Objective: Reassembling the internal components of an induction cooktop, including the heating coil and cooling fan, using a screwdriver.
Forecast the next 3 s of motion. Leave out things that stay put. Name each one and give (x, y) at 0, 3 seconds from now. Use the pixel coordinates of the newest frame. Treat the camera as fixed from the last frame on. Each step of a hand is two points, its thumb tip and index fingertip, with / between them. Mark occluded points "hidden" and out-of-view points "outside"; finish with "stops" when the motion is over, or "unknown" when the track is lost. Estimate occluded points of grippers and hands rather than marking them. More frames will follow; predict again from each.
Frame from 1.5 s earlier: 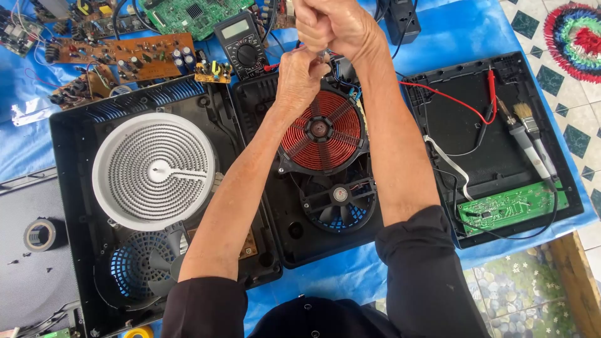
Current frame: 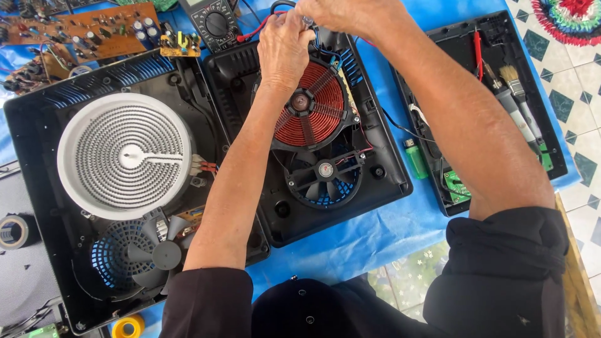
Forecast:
clear-handled tester screwdriver with brass cap: (308, 22) (326, 17)
left hand: (301, 33)/(296, 30) (316, 36)/(318, 26)

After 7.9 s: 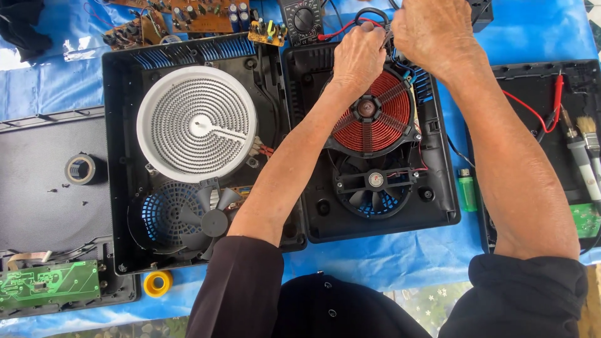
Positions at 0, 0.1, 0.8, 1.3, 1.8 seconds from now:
clear-handled tester screwdriver with brass cap: (391, 30) (394, 28) (404, 23) (501, 49) (523, 114)
left hand: (381, 45)/(377, 43) (380, 46)/(376, 45) (380, 45)/(377, 43) (369, 47)/(376, 39) (369, 40)/(369, 37)
right hand: (402, 11)/(408, 8) (397, 4)/(406, 8) outside/(433, 0) (506, 31)/(522, 20) (542, 106)/(556, 95)

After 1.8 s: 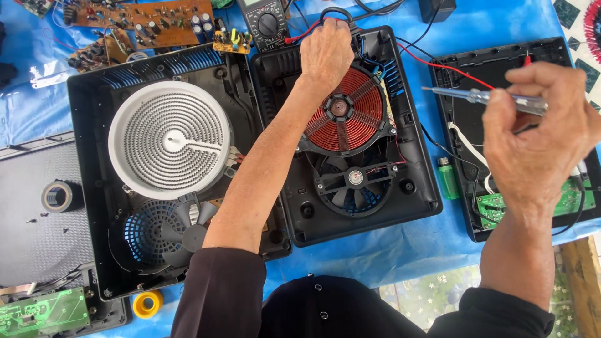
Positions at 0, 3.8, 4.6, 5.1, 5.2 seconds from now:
clear-handled tester screwdriver with brass cap: (488, 98) hidden hidden hidden (445, 139)
left hand: (339, 37)/(339, 34) (20, 236)/(26, 222) (28, 235)/(30, 228) (46, 236)/(45, 225) (41, 231)/(38, 224)

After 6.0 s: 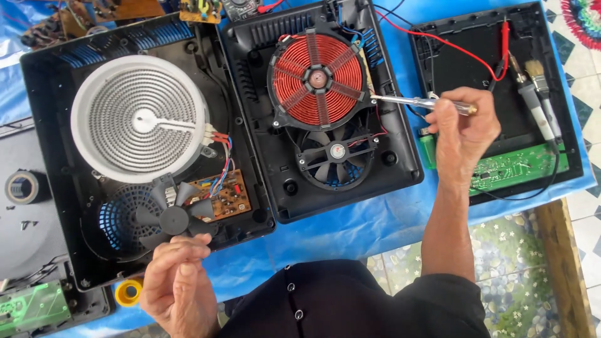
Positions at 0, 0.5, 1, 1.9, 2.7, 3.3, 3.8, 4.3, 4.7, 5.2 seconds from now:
clear-handled tester screwdriver with brass cap: (427, 103) (420, 101) (415, 97) (338, 45) (351, 86) (356, 15) outside outside (380, 1) (395, 74)
left hand: (187, 268)/(192, 254) (221, 257)/(229, 249) (267, 218)/(273, 203) (360, 79)/(374, 82) (338, 96)/(359, 100) (345, 37)/(357, 38) (331, 1)/(338, 0) (329, 2)/outside (372, 38)/(380, 23) (382, 96)/(371, 103)
right hand: (445, 98)/(448, 99) (428, 88)/(435, 95) (420, 85)/(428, 92) (543, 101)/(455, 50) (456, 101)/(452, 111) unknown

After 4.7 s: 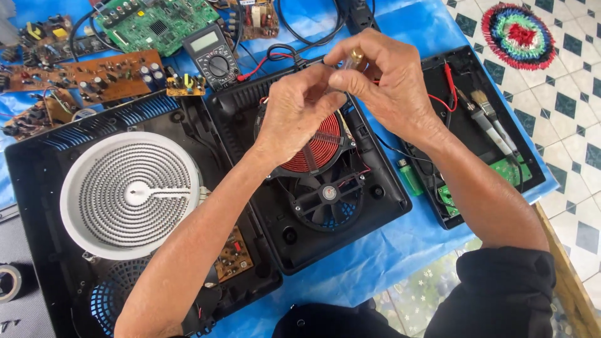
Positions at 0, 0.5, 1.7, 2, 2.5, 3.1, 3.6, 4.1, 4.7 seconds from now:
clear-handled tester screwdriver with brass cap: (346, 68) (366, 117) (377, 125) (378, 118) (365, 121) (381, 111) (379, 114) (384, 113) (386, 116)
left hand: (343, 95)/(347, 82) (357, 136)/(349, 143) (369, 138)/(351, 144) (367, 135)/(349, 139) (369, 137)/(348, 139) (365, 133)/(366, 123) (376, 136)/(361, 130) (380, 126)/(379, 123) (376, 129)/(370, 123)
right hand: (332, 78)/(328, 63) (359, 119)/(363, 113) (368, 129)/(373, 121) (373, 118)/(378, 97) (374, 101)/(360, 120) (374, 108)/(386, 83) (371, 109)/(388, 98) (395, 107)/(396, 78) (371, 115)/(390, 112)

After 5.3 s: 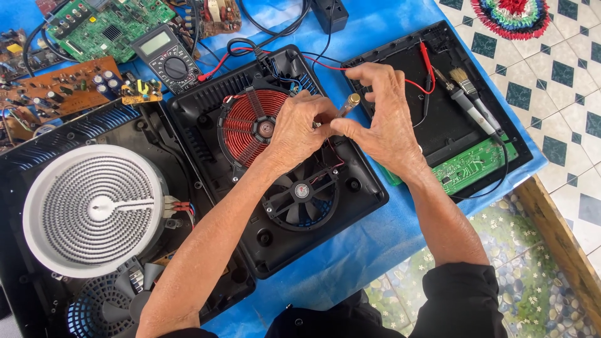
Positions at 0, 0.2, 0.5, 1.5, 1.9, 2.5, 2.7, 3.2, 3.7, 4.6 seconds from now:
clear-handled tester screwdriver with brass cap: (346, 108) (347, 108) (347, 108) (344, 109) (338, 112) (336, 113) (333, 117) (340, 114) (334, 116) (340, 118)
left hand: (335, 125)/(333, 126) (338, 124)/(330, 125) (346, 132)/(332, 124) (326, 140)/(319, 136) (327, 139)/(317, 132) (325, 138)/(315, 134) (325, 141)/(320, 136) (328, 141)/(319, 131) (320, 139)/(315, 137) (334, 140)/(334, 133)
right hand: (329, 123)/(347, 77) (326, 125)/(358, 93) (326, 115)/(344, 106) (335, 102)/(340, 85) (339, 110)/(329, 87) (328, 113)/(325, 90) (329, 111)/(326, 91) (324, 116)/(342, 97) (337, 117)/(340, 92) (333, 120)/(334, 99)

